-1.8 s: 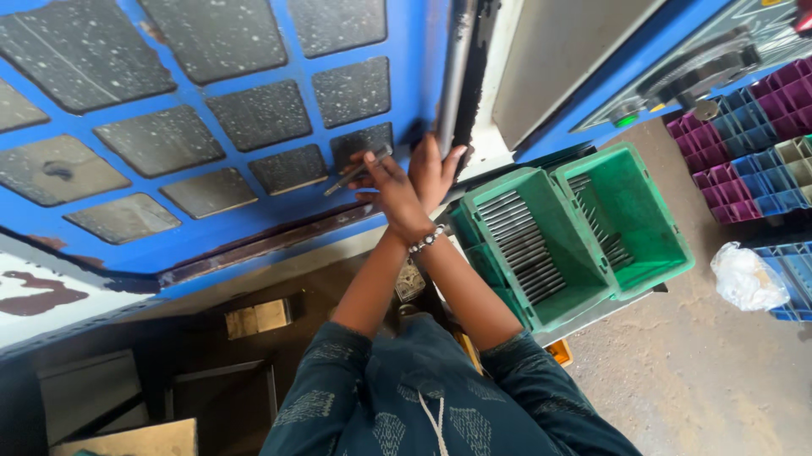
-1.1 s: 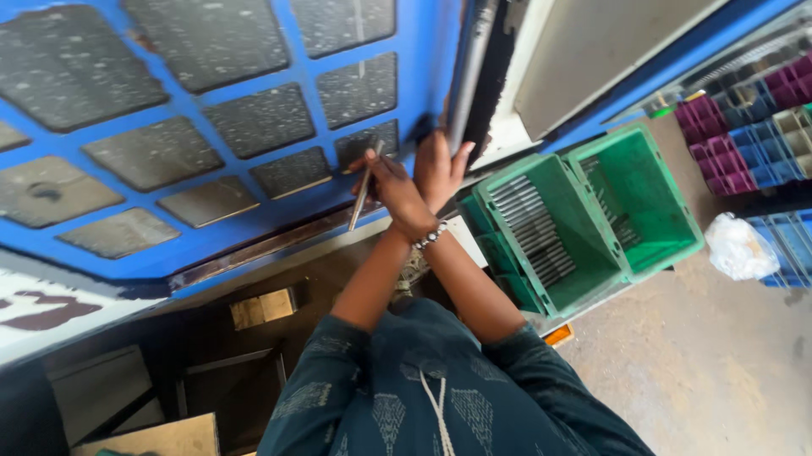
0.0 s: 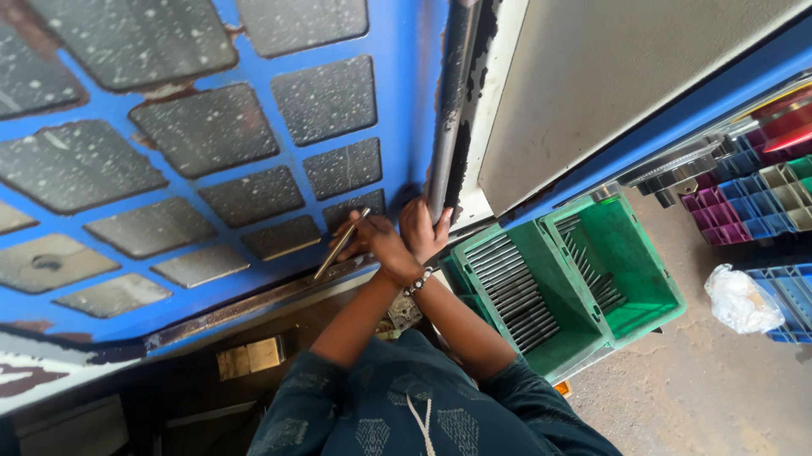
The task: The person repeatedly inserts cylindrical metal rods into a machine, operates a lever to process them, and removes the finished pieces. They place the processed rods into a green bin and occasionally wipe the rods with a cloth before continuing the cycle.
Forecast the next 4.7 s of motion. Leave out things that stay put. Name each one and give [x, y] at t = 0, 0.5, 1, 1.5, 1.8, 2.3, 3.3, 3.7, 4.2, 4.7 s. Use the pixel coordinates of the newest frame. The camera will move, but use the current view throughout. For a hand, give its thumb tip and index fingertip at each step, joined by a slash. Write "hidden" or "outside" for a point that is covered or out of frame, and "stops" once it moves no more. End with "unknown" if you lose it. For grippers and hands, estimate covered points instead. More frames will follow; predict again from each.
dull metal rod: [341, 244] [336, 236] [339, 225] [343, 224] [339, 233] [332, 239] [334, 250] [335, 249] [337, 249] [334, 241]
left hand: [452, 206]/[434, 200] [445, 196]/[428, 194] [443, 193]/[424, 189] [443, 194]/[425, 181] [439, 196]/[424, 189] [434, 196]/[422, 191] [433, 201]/[421, 191] [437, 199]/[421, 190] [442, 197]/[423, 186] [456, 199]/[431, 185]
right hand: [354, 212]/[341, 232] [350, 213]/[335, 222] [352, 214]/[336, 214] [358, 216]/[342, 214] [353, 222]/[338, 221] [344, 220]/[327, 227] [338, 233]/[323, 237] [344, 233]/[327, 238] [348, 233]/[330, 238] [354, 222]/[334, 226]

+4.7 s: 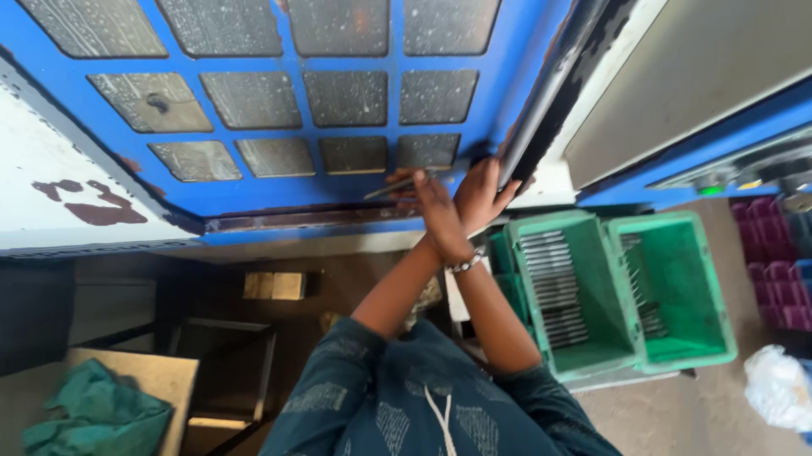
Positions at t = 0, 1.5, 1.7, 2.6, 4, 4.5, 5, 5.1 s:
blue sliding machine door: [317, 99] [286, 109] [234, 112] [149, 120] [119, 118] [71, 147] [66, 158] [65, 156]
dull metal rod: [395, 186] [385, 189] [337, 210] [340, 205] [302, 97] [299, 101] [289, 102] [290, 102]
shiny-tipped metal rod: hidden hidden hidden hidden [298, 110] [320, 127] [317, 139] [321, 137]
left hand: [527, 177]/[505, 156] [475, 184]/[458, 162] [428, 187]/[416, 173] [249, 199]/[246, 195] [230, 216]/[228, 221] [225, 222]/[223, 226] [226, 233]/[220, 229] [227, 232]/[221, 229]
right hand: [419, 172]/[398, 173] [393, 169]/[381, 167] [343, 180]/[327, 182] [329, 141]/[317, 168] [298, 65]/[288, 85] [298, 107]/[321, 98] [297, 150]/[312, 100] [302, 150]/[312, 100]

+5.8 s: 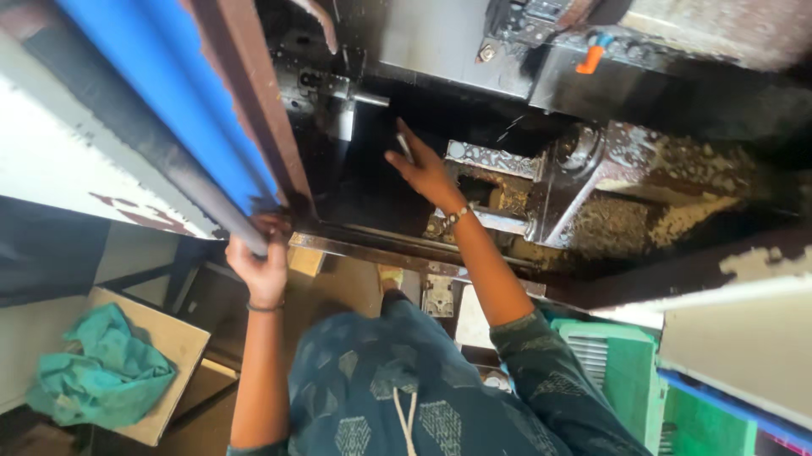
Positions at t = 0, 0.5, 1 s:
blue sliding machine door: [171, 114] [241, 125] [238, 137]
shiny-tipped metal rod: [406, 149] [549, 332] [749, 425]
left hand: [274, 227]/[273, 226] [283, 189]/[243, 164] [283, 184]/[267, 166]
right hand: [390, 157]/[404, 119] [542, 327]/[537, 316] [746, 425]/outside

